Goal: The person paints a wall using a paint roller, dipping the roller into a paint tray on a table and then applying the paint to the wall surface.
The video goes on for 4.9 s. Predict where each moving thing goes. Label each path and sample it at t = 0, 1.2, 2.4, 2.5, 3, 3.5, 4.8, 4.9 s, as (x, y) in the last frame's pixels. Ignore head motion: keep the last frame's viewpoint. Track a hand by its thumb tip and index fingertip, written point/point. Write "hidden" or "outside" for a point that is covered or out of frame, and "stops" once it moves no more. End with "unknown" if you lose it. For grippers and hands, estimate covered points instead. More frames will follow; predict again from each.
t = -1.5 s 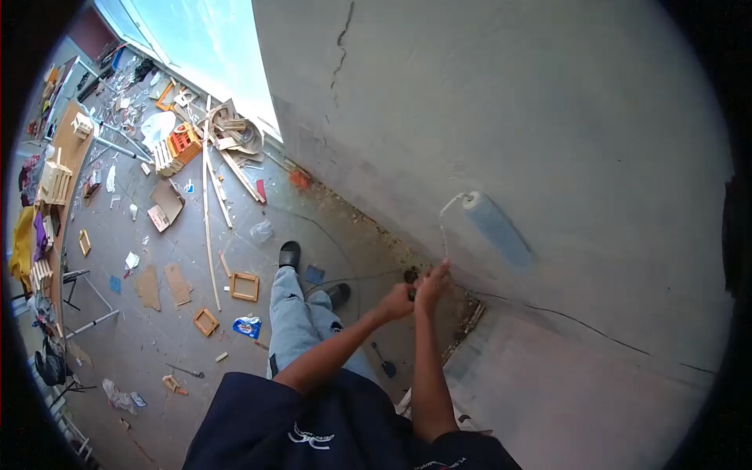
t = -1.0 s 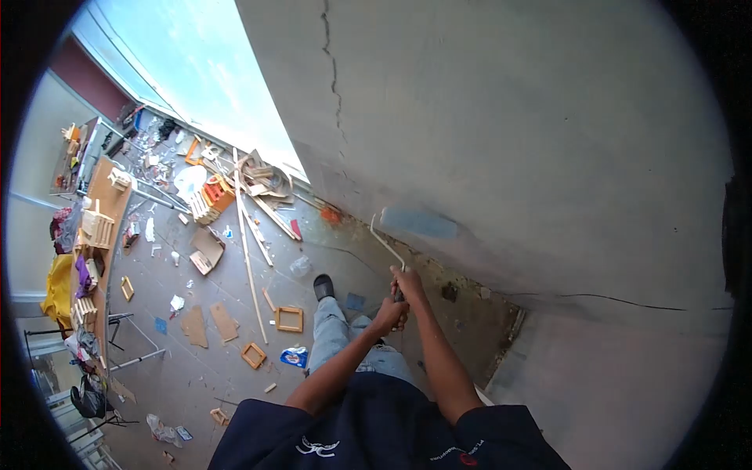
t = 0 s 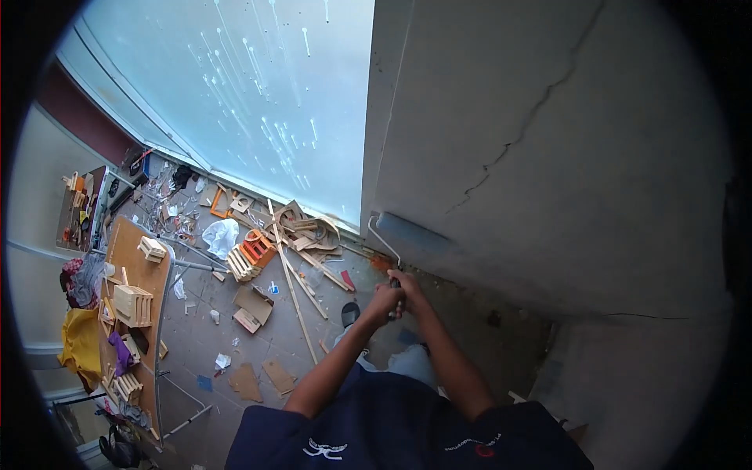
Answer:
blue paint roller: (409, 233) (417, 217) (373, 247) (379, 257) (391, 228) (386, 231) stops
left hand: (403, 295)/(403, 295) (394, 313)/(396, 308) (373, 326)/(364, 317) (375, 332)/(365, 323) (384, 310)/(378, 309) (375, 305)/(373, 304) (376, 301)/(368, 297) (376, 313)/(369, 312)
right hand: (392, 275)/(393, 285) (387, 282)/(383, 295) (375, 287)/(372, 298) (384, 294)/(378, 307) (399, 269)/(389, 287) (394, 266)/(385, 281) (384, 263)/(375, 279) (385, 272)/(377, 288)

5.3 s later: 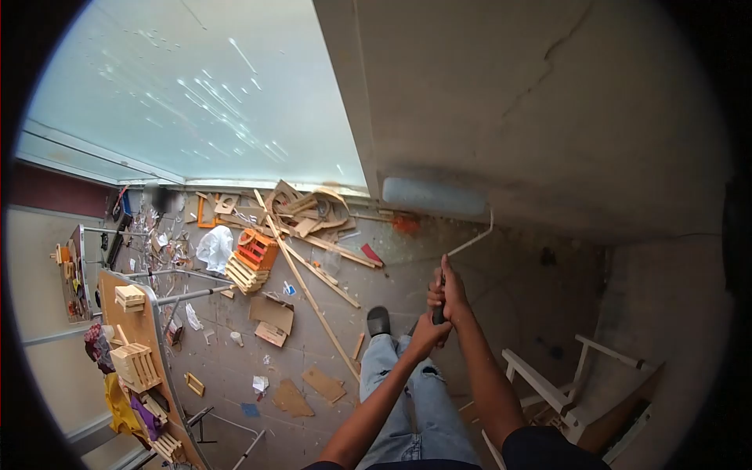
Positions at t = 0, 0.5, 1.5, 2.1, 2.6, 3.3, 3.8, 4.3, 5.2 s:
blue paint roller: (437, 199) (430, 167) (406, 163) (399, 204) (513, 269) (665, 396) (658, 413) (654, 412) (651, 456)
white paint tray: hidden hidden hidden hidden (624, 441) (624, 441) (625, 445) (630, 440) (626, 422)
left hand: (448, 323)/(443, 328) (439, 295)/(432, 303) (421, 304)/(414, 306) (405, 300)/(397, 308) (451, 426)/(439, 411) outside outside (592, 465)/(586, 468) (625, 412)/(626, 406)
right hand: (449, 258)/(444, 286) (438, 232)/(432, 263) (422, 233)/(416, 265) (405, 247)/(399, 269) (474, 363)/(461, 381) (599, 469)/(591, 464) (614, 468)/(611, 469) (602, 457)/(599, 455) outside

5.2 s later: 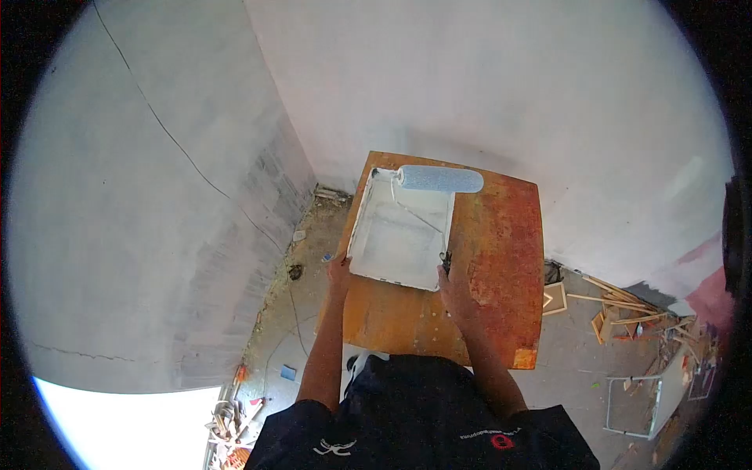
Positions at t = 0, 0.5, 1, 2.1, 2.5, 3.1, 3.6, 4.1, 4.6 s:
blue paint roller: (437, 180) (412, 218) (405, 203) (408, 205) (408, 205) (408, 206) (416, 223) (432, 265) (420, 229)
white paint tray: (402, 230) (418, 241) stops
left hand: (350, 260)/(348, 255) (389, 295)/(385, 295) (384, 288)/(380, 287) (391, 287)/(388, 286) stops
right hand: (444, 265)/(451, 259) (430, 288)/(439, 288) (422, 268)/(431, 268) (425, 266)/(434, 265) (424, 265)/(433, 264) (422, 265)/(431, 265) (433, 290)/(440, 290) (454, 338)/(459, 339) (437, 299)/(440, 297)

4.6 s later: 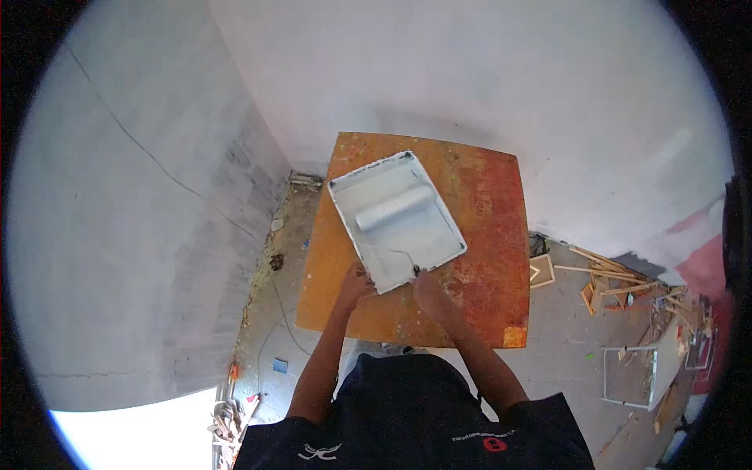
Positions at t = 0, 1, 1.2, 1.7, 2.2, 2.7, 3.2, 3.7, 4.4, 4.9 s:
blue paint roller: (392, 209) (406, 235) (418, 258) (409, 240) (387, 203) (394, 215) (421, 259) (422, 257) (392, 202) (422, 253)
right hand: (416, 281)/(420, 279) (432, 305)/(438, 303) (445, 326)/(448, 328) (438, 309)/(444, 311) (413, 265)/(421, 268) (420, 284)/(431, 285) (441, 330)/(448, 329) (448, 339)/(453, 328) (423, 277)/(429, 278) (456, 327)/(459, 323)

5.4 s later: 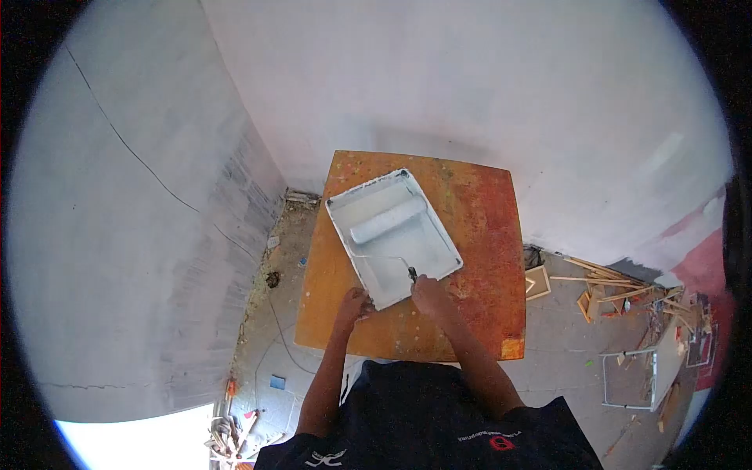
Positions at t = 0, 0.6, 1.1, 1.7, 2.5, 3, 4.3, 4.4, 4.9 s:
blue paint roller: (387, 221) (385, 225) (414, 274) (400, 241) (431, 218) (415, 243) (391, 229) (386, 220) (411, 268)
right hand: (414, 285)/(422, 287) (408, 284)/(422, 290) (447, 344)/(453, 347) (418, 314)/(424, 305) (472, 308)/(465, 310) (461, 309)/(460, 326) (435, 269)/(437, 290) (425, 262)/(430, 284) (450, 334)/(453, 348)

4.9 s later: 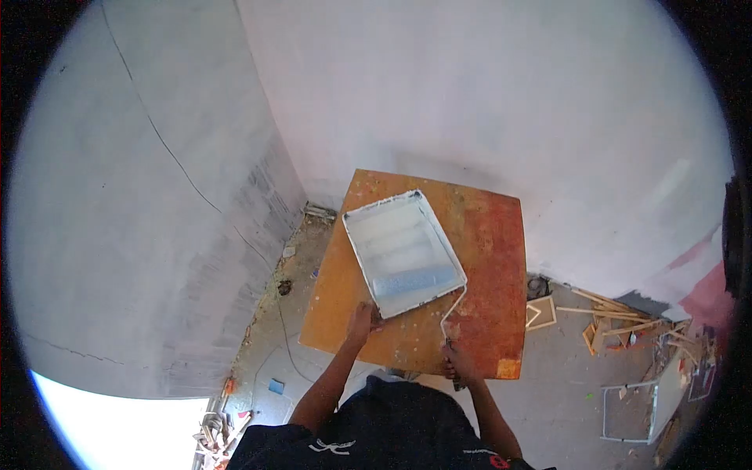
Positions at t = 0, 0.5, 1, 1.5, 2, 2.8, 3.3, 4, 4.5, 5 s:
blue paint roller: (415, 281) (370, 248) (190, 393) (175, 402) (160, 370) (151, 366) (148, 392) (142, 402) (138, 399) (149, 395)
left hand: (370, 302)/(375, 307) (343, 345)/(346, 345) (266, 450)/(273, 450) (230, 453)/(238, 454) (196, 422)/(201, 424) (167, 408)/(177, 406) (165, 415)/(173, 412) (156, 421)/(158, 419) (160, 412)/(163, 413) (163, 422)/(154, 417)
right hand: (446, 345)/(448, 359) (399, 359)/(410, 367) (263, 451)/(279, 453) (228, 445)/(238, 447) (192, 409)/(199, 410) (173, 396)/(179, 401) (164, 408)/(170, 411) (164, 420)/(169, 422) (156, 417)/(160, 420) (168, 407)/(171, 410)

